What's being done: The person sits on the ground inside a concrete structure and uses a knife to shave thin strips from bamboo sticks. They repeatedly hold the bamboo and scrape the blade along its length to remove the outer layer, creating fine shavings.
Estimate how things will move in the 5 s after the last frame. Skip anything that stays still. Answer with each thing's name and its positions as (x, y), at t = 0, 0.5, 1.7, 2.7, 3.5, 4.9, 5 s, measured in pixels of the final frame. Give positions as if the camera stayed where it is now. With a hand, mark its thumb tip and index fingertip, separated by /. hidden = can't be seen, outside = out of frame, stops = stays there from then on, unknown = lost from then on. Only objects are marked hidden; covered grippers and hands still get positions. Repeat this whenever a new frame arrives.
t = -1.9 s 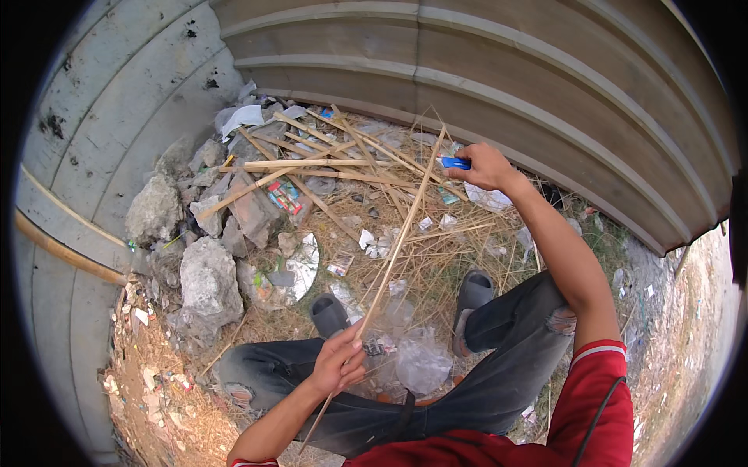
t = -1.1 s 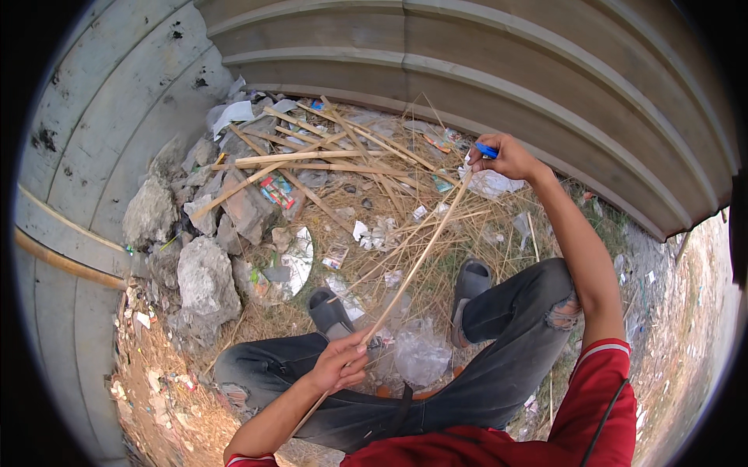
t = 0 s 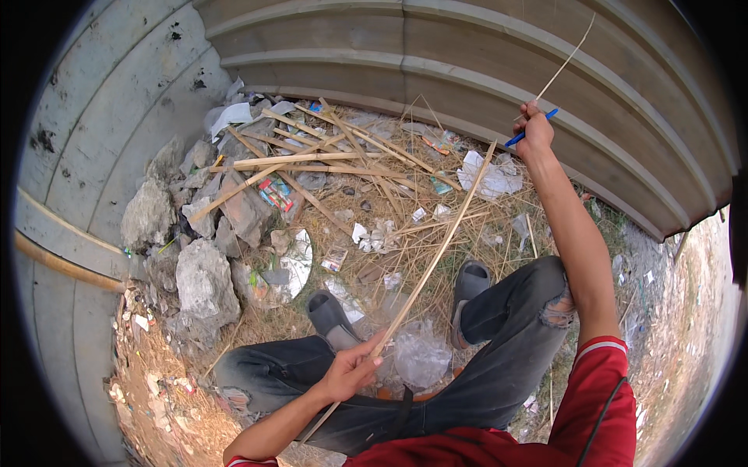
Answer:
long flat bamboo stick: (416, 290) (355, 253) (391, 231) (393, 239) (357, 236) (389, 273) (388, 273)
blue utility knife: (531, 128) (439, 152) (460, 139) (526, 108) (392, 237) (467, 130) (466, 130)
left hand: (379, 361)/(386, 332) (361, 312)/(347, 277) (376, 324)/(362, 288) (380, 321)/(367, 284) (359, 298)/(340, 265) (373, 346)/(372, 308) (372, 346)/(371, 308)
right hand: (531, 99)/(524, 102) (430, 157)/(438, 165) (429, 141)/(439, 143) (490, 94)/(491, 99) (379, 251)/(395, 242) (457, 130)/(474, 137) (454, 131)/(475, 138)

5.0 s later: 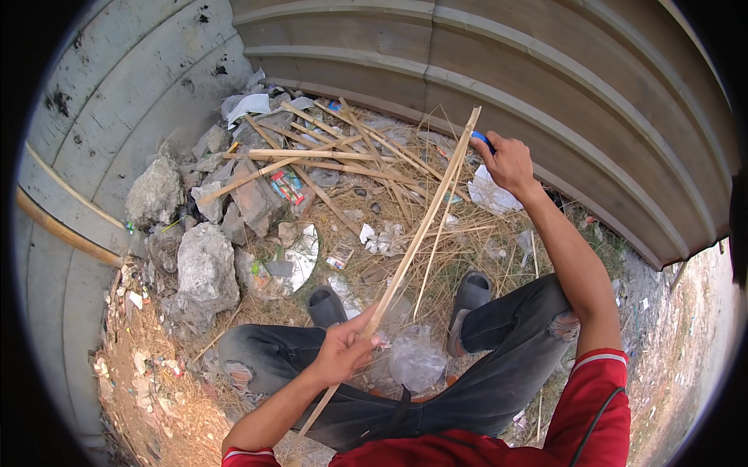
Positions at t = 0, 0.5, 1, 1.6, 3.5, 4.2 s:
long flat bamboo stick: (400, 271) (404, 273) (416, 287) (440, 284) (366, 279) (406, 254)
blue utility knife: (485, 142) (497, 154) (514, 150) (550, 156) (401, 253) (461, 160)
thin bamboo shaving: (439, 233) (433, 226) (488, 71) (574, 112) hidden hidden
left hand: (377, 341)/(379, 304) (376, 338)/(382, 306) (385, 350)/(391, 319) (395, 356)/(402, 324) (375, 266)/(368, 237) (398, 297)/(399, 268)
right hand: (474, 142)/(492, 151) (479, 159)/(483, 144) (497, 152)/(497, 155) (549, 128)/(541, 131) (392, 261)/(402, 251) (436, 141)/(432, 158)

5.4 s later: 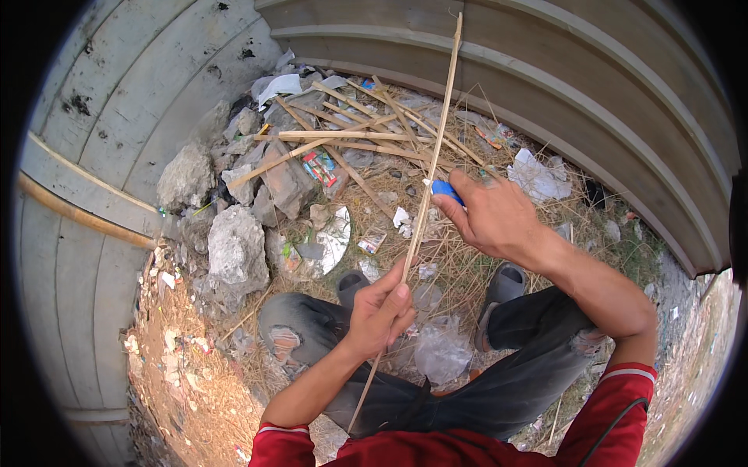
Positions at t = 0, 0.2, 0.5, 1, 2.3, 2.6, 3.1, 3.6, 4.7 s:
long flat bamboo stick: (418, 224) (425, 228) (404, 231) (442, 264) (445, 277) (458, 272) (444, 265) (436, 283) (393, 316)
blue utility knife: (451, 195) (459, 209) (426, 250) (525, 146) (552, 145) (567, 145) (596, 150) (536, 152) (463, 260)
thin bamboo shaving: hidden hidden hidden hidden (545, 70) (571, 59) (636, 100) hidden hidden
left hand: (401, 289)/(414, 258) (403, 299)/(416, 267) (393, 289)/(400, 259) (413, 328)/(422, 298) (406, 335)/(420, 312) (411, 337)/(423, 313) (406, 336)/(413, 307) (423, 321)/(431, 278) (421, 246)/(409, 208)
right hand: (441, 200)/(461, 191) (446, 219)/(467, 210) (418, 261)/(435, 243) (516, 143)/(525, 145) (530, 133)/(528, 137) (562, 117)/(556, 122) (579, 118)/(581, 124) (493, 136)/(488, 121) (430, 258)/(436, 272)

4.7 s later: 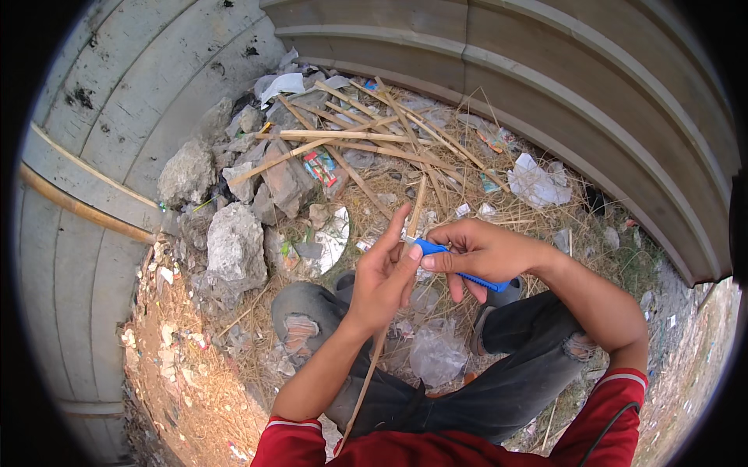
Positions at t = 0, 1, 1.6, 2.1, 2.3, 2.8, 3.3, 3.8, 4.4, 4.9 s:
long flat bamboo stick: (387, 318) (382, 320) (385, 320) (377, 320) (375, 320) (372, 322) (379, 328) stops
blue utility knife: (458, 264) (452, 274) (456, 273) (449, 271) (442, 276) (427, 265) (464, 256) (464, 273) (461, 260) (463, 267)
left hand: (416, 249)/(406, 211) (418, 256)/(412, 231) (426, 265)/(411, 225) (415, 257)/(404, 228) (411, 257)/(400, 232) (403, 252)/(401, 232) (410, 266)/(426, 250) (413, 274)/(419, 239) (422, 263)/(419, 238) (425, 272)/(413, 241)
right hand: (425, 261)/(431, 275) (422, 272)/(421, 276) (433, 282)/(442, 289) (421, 272)/(415, 278) (415, 276)/(404, 275) (406, 263)/(406, 272) (439, 261)/(460, 272) (437, 282)/(467, 290) (434, 261)/(453, 274) (432, 271)/(455, 283)

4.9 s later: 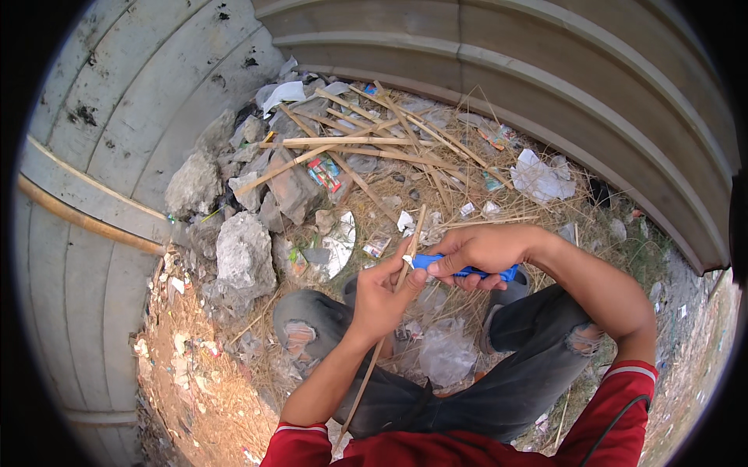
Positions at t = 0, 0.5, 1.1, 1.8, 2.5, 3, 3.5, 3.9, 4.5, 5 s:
long flat bamboo stick: (383, 332) (379, 330) (378, 333) (376, 332) (377, 341) (362, 329) (376, 334) (381, 322) (382, 328) (379, 337)
blue utility knife: (462, 267) (450, 263) (453, 261) (424, 264) (467, 252) (467, 240) (432, 269) (438, 253) (445, 237) (457, 260)
left hand: (425, 273)/(414, 244) (411, 263)/(406, 246) (419, 263)/(418, 242) (413, 262)/(412, 249) (431, 277)/(437, 261) (362, 250)/(388, 234) (359, 250)/(405, 238) (375, 254)/(403, 240) (418, 272)/(406, 239) (429, 266)/(433, 262)
right hand: (431, 272)/(455, 284) (420, 257)/(439, 276) (433, 262)/(436, 285) (411, 264)/(416, 272) (465, 285)/(492, 267) (454, 256)/(462, 244) (430, 279)/(432, 264) (433, 264)/(437, 251) (435, 248)/(440, 233) (443, 260)/(443, 276)

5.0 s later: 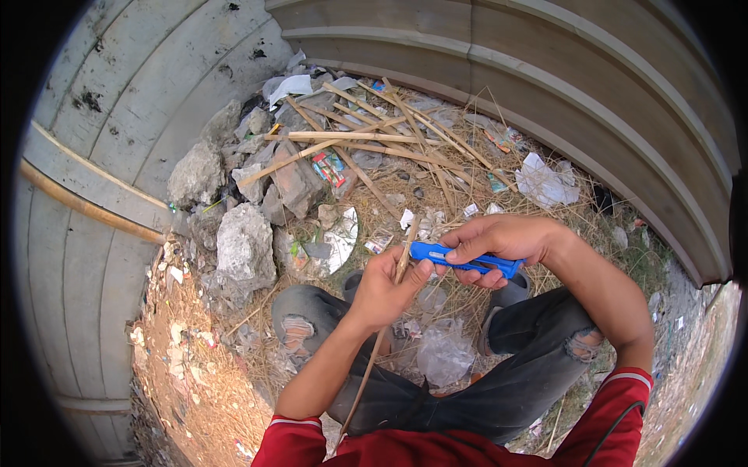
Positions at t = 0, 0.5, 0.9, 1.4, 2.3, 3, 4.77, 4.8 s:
blue utility knife: (463, 259) (444, 274) (430, 263) (438, 209) (434, 264) (452, 270) (446, 235) (446, 234)
left hand: (434, 264)/(437, 260) (429, 264)/(413, 280) (421, 258)/(394, 282) (401, 241)/(412, 276) (413, 262)/(412, 253) (426, 266)/(417, 261) (418, 259)/(408, 264) (418, 259)/(408, 264)
right hand: (449, 259)/(448, 275) (420, 263)/(423, 281) (418, 253)/(430, 278) (429, 185)/(426, 216) (427, 275)/(434, 262) (431, 283)/(433, 290) (440, 248)/(457, 237) (441, 248)/(458, 236)

